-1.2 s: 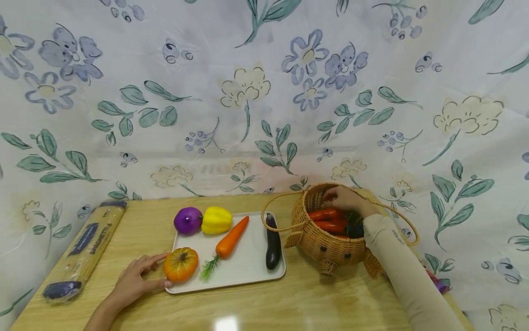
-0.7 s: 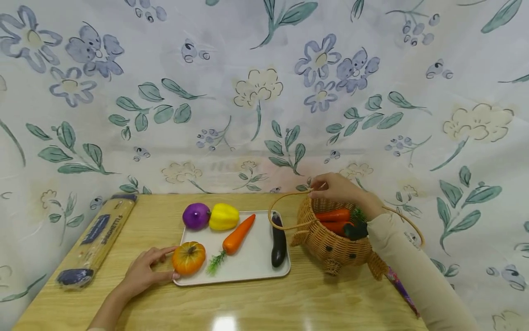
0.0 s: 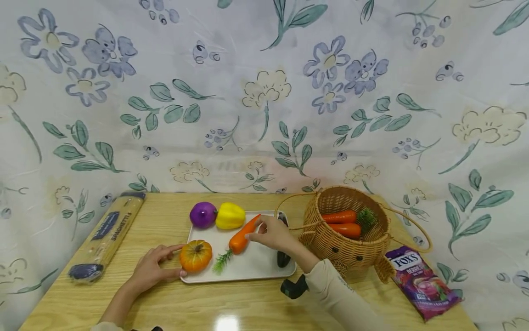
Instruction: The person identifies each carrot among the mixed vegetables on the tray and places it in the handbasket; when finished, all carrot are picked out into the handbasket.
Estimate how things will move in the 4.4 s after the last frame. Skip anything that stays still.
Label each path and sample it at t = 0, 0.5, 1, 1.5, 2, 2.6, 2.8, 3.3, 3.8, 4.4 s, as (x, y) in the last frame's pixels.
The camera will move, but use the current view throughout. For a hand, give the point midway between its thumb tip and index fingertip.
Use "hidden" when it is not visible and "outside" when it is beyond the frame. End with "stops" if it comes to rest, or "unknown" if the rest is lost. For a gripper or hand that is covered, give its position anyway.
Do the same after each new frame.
orange carrot with green leaves: (243, 236) (244, 235) (246, 233) (253, 231) (259, 232) (257, 231) (255, 231) (253, 235) (260, 233) (294, 215)
right hand: (244, 232) (236, 237) (240, 234) (247, 237) (253, 236) (251, 235) (251, 235) (255, 237) (263, 233) (297, 214)

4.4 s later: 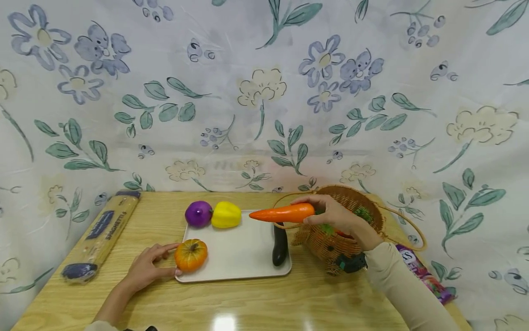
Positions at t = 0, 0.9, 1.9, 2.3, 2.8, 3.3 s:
orange carrot with green leaves: (289, 214) (336, 199) (338, 207) (336, 209) (337, 213) (337, 222)
right hand: (291, 213) (341, 195) (337, 201) (329, 206) (330, 213) (327, 213)

